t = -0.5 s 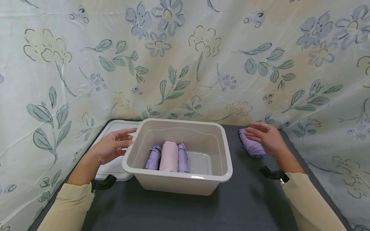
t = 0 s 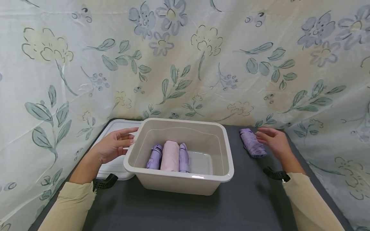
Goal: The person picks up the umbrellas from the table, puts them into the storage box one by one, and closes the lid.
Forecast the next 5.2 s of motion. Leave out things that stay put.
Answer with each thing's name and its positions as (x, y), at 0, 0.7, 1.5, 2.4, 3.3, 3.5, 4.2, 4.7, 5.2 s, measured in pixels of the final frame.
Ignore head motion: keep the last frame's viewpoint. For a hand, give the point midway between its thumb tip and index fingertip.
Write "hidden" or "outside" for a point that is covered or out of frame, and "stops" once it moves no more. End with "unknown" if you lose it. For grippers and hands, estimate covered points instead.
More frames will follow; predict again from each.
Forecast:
right hand: (260, 130) (253, 139) stops

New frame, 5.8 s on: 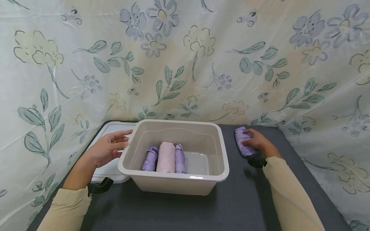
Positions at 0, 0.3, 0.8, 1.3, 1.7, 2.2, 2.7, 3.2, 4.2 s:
folded purple umbrella: (245, 141) (244, 142) (244, 142) (246, 141) (246, 141) (247, 141) (242, 137) (228, 134) (192, 146)
right hand: (245, 138) (244, 138) (244, 137) (245, 136) (244, 135) (244, 134) (241, 128) (226, 124) (188, 139)

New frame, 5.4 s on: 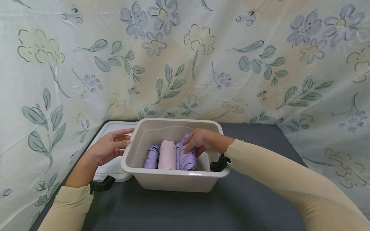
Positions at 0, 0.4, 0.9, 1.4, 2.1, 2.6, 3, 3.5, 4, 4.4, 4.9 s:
folded purple umbrella: (188, 154) (191, 157) (195, 160) stops
left hand: (133, 135) (133, 135) (132, 137) (127, 139) (124, 140) (122, 140) (121, 140) (122, 141) (119, 142) stops
right hand: (185, 150) (185, 153) (188, 151) (201, 147) (218, 155) (218, 173) (220, 177) stops

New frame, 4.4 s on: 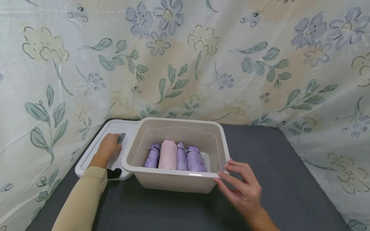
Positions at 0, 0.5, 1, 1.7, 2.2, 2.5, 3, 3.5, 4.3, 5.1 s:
white box lid with gray handle: (117, 144) (117, 144) (117, 143) (113, 140) (110, 137) (110, 135) (110, 130) (115, 125) (135, 122) (159, 123)
left hand: (120, 141) (121, 143) (121, 142) (116, 138) (113, 135) (113, 133) (112, 128) (117, 122) (139, 122) (163, 126)

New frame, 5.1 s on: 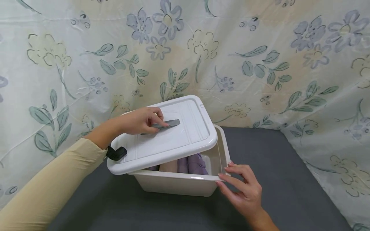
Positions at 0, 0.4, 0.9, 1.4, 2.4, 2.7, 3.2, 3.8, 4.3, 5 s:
white box lid with gray handle: (160, 127) (167, 130) (176, 136) (179, 138) (180, 142) stops
left hand: (164, 130) (170, 134) (178, 140) (181, 143) (183, 146) (182, 146) (162, 135) (150, 130) (149, 129) unknown

